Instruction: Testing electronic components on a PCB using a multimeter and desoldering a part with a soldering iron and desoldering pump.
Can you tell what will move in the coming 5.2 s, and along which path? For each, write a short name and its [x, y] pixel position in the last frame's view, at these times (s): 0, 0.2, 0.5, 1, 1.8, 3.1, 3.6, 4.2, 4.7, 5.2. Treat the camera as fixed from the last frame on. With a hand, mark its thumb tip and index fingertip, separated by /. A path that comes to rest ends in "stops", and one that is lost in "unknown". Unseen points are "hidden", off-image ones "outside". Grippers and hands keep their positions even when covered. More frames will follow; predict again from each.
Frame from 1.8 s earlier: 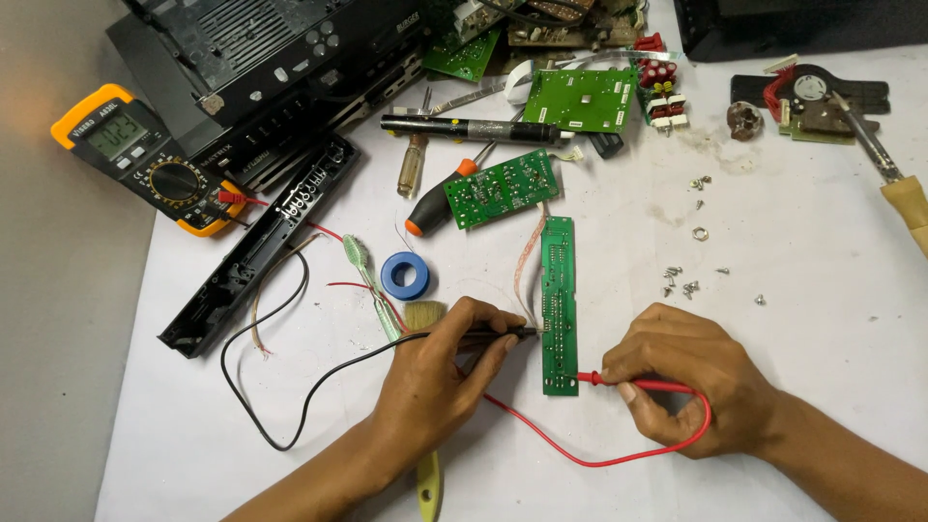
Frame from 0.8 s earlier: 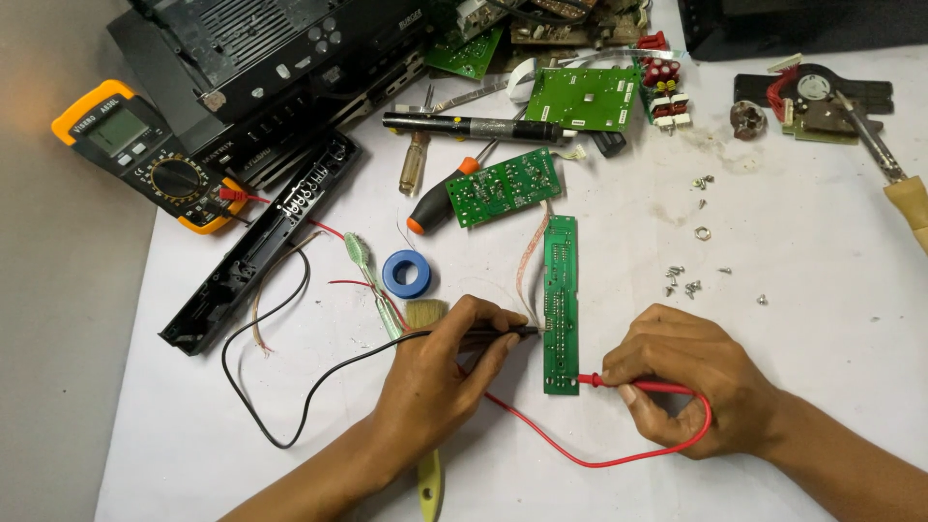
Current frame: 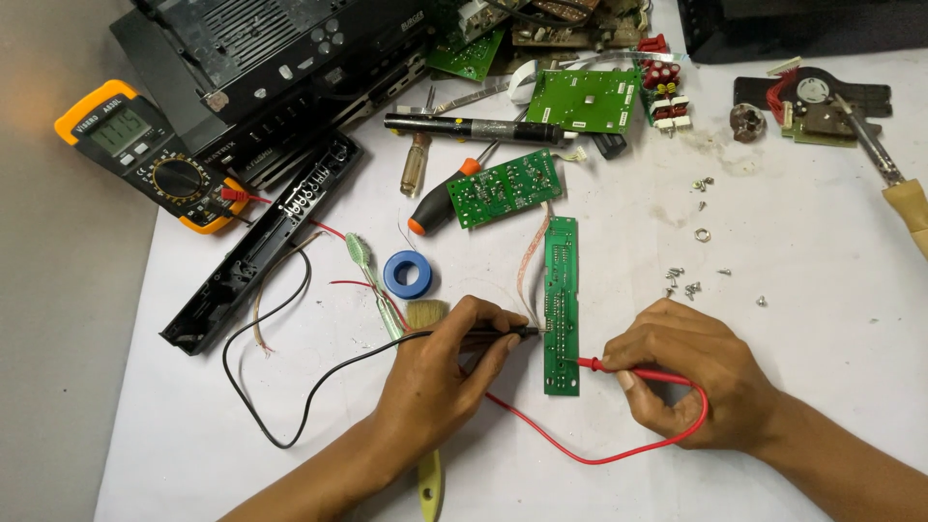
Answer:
red multimeter probe: [632, 371] [633, 373] [633, 371] [622, 364] [621, 364] [620, 365] [619, 365] [618, 365] [618, 365] [559, 403]
right hand: [620, 364]/[615, 367] [622, 367]/[617, 370] [619, 364]/[614, 364] [607, 364]/[603, 358] [605, 361]/[601, 358] [605, 364]/[598, 358] [605, 364]/[599, 358] [605, 364]/[598, 358] [605, 365]/[598, 360] [617, 419]/[572, 415]

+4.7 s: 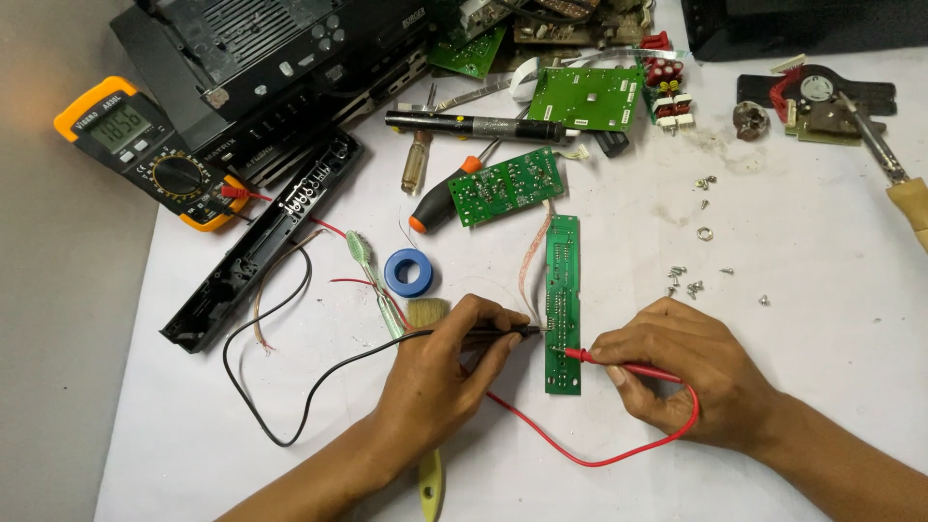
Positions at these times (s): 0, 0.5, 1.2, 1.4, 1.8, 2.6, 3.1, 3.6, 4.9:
black multimeter probe: [499, 332] [500, 331] [515, 347] [516, 353] [505, 340] [497, 351] [483, 333] [473, 334] [483, 356]
red multimeter probe: [621, 364] [565, 401] [595, 343] stops
long narrow display circuit board: [563, 304] [563, 304] [589, 306] [590, 299] [579, 274] [568, 288] [547, 302] [572, 293] [568, 302]
left hand: [511, 342]/[503, 329] [509, 344]/[514, 331] [524, 362]/[543, 342] [524, 367]/[544, 342] [496, 352]/[520, 336] [497, 360]/[518, 344] [486, 352]/[496, 325] [470, 324]/[475, 306] [463, 318]/[489, 318]
right hand: [606, 365]/[600, 359] [618, 419]/[573, 414] [574, 403]/[581, 343] [607, 365]/[612, 326] [637, 337]/[632, 301] [647, 343]/[635, 309] [644, 336]/[631, 308] [674, 296]/[650, 268] [673, 303]/[647, 271]

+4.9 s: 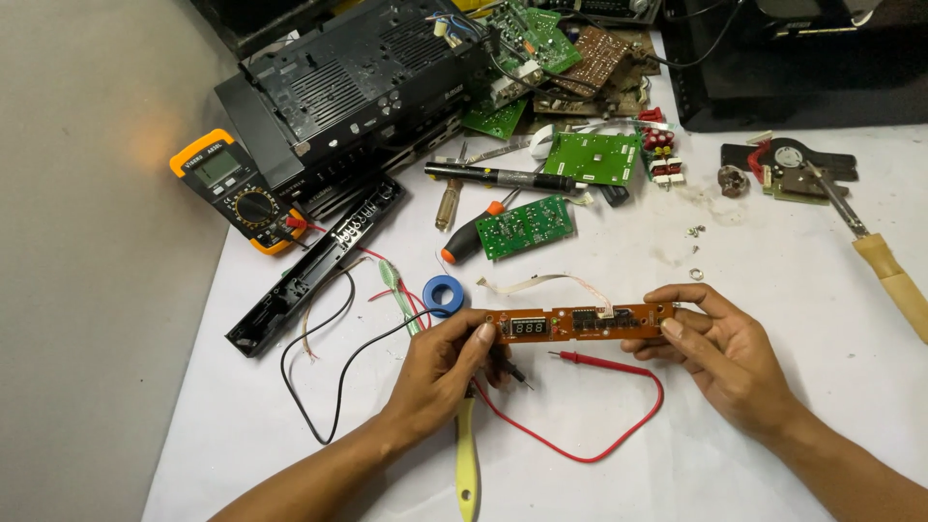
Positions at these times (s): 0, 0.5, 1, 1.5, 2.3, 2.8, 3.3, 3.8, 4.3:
black multimeter probe: [505, 364] [506, 367] [500, 364] [503, 364] [511, 373] [512, 375] [512, 376] [510, 377] [493, 339]
left hand: [489, 330]/[510, 332] [489, 330]/[510, 332] [493, 336]/[507, 331] [503, 334]/[503, 343] [511, 342]/[513, 342] [512, 344]/[516, 343] [515, 347]/[517, 347] [512, 344]/[514, 349] [503, 340]/[508, 327]
right hand: [668, 328]/[646, 301] [666, 329]/[644, 302] [661, 327]/[642, 301] [656, 332]/[631, 310] [642, 336]/[631, 319] [639, 333]/[633, 319] [633, 341]/[635, 322] [631, 341]/[625, 324] [652, 339]/[649, 309]

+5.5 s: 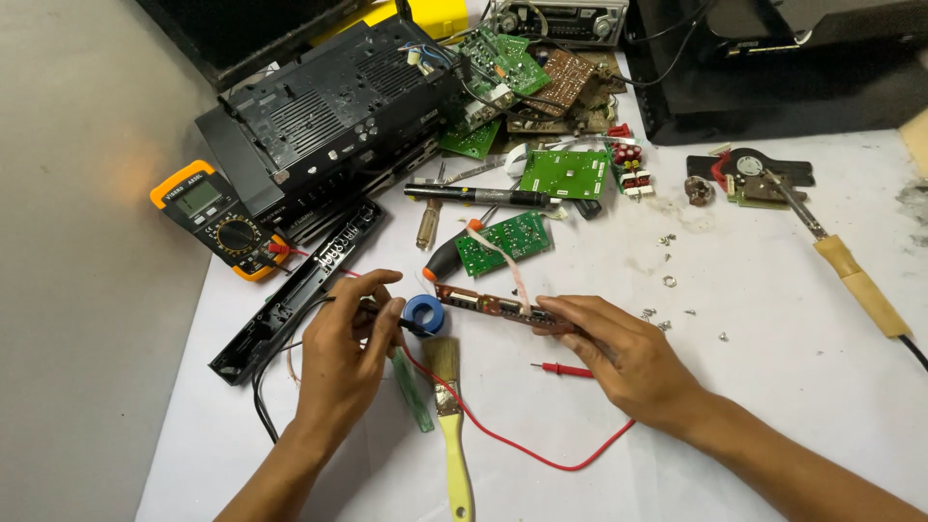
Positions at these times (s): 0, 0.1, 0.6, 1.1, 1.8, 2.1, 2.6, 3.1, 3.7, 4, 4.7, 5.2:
black multimeter probe: [392, 318] [386, 313] [462, 367] [487, 331] [466, 266] [449, 313] [444, 318] [471, 338] [476, 339] [476, 341] [481, 346] [490, 356]
red multimeter probe: [577, 371] [577, 371] [577, 371] [577, 371] [577, 371] [577, 371] [577, 371] [577, 371] [577, 371] [577, 371] [592, 410] [583, 452]
long narrow display circuit board: [503, 307] [495, 302] [497, 302] [502, 303] [493, 270] [485, 271] stops
wide green circuit board with metal jacks: [564, 174] [564, 174] [564, 173] [581, 157] [575, 311] [567, 325] [567, 332] [570, 337] [571, 346] [573, 352] [574, 358] [580, 362]
left hand: [399, 304]/[401, 284] [412, 314]/[410, 289] [470, 364]/[493, 348] [498, 329]/[500, 272] [484, 278]/[484, 258] [468, 329]/[473, 289] [463, 329]/[465, 300] [483, 355]/[507, 333] [490, 357]/[506, 336] [489, 361]/[504, 334] [497, 366]/[509, 336] [502, 375]/[518, 345]
right hand: [568, 341]/[544, 300] [552, 340]/[531, 287] [592, 175]/[612, 156] [611, 158]/[616, 136] [623, 326]/[615, 310] [613, 340]/[609, 321] [608, 358]/[616, 335] [614, 360]/[612, 336] [616, 375]/[614, 351] [615, 381]/[613, 357] [639, 454]/[660, 448] [629, 490]/[628, 474]

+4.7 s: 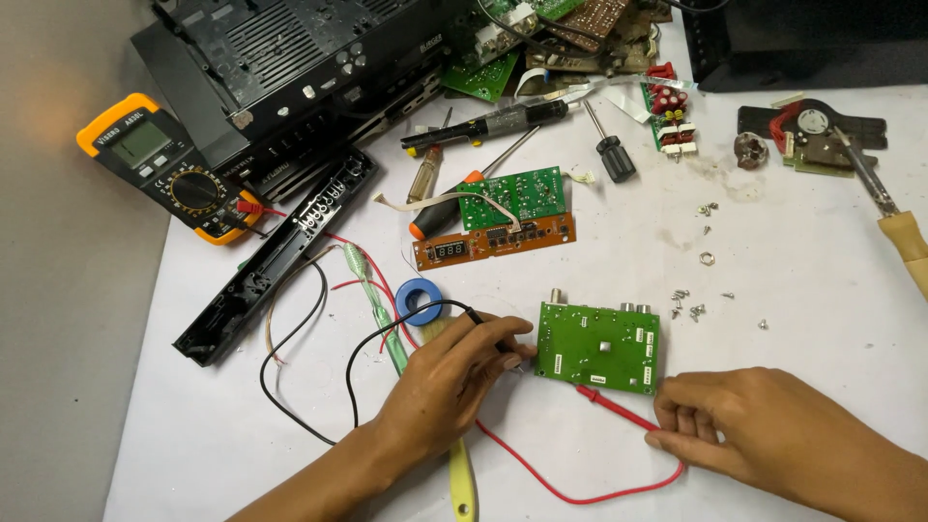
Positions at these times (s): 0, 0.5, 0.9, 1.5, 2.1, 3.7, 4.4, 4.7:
black multimeter probe: [493, 335] [503, 346] [509, 353] [507, 352] [488, 344] [478, 331] [472, 327] [466, 325]
red multimeter probe: [616, 409] [607, 460] [584, 463] [573, 461] [574, 459] [587, 461] stops
soldering iron with wooden handle: [898, 225] [898, 225] [898, 225] [898, 225] [898, 225] [898, 225] outside [876, 171]
left hand: [511, 357]/[526, 324] [516, 368]/[536, 335] [514, 368]/[541, 338] [520, 371]/[541, 339] [509, 359]/[523, 323] [491, 340]/[500, 301] [458, 321]/[465, 285] [490, 365]/[503, 333]
right hand: [656, 446]/[680, 440] [647, 489]/[647, 471] [615, 497]/[611, 470] [601, 486]/[602, 462] [600, 485]/[604, 461] outside outside [902, 280]/[904, 241]

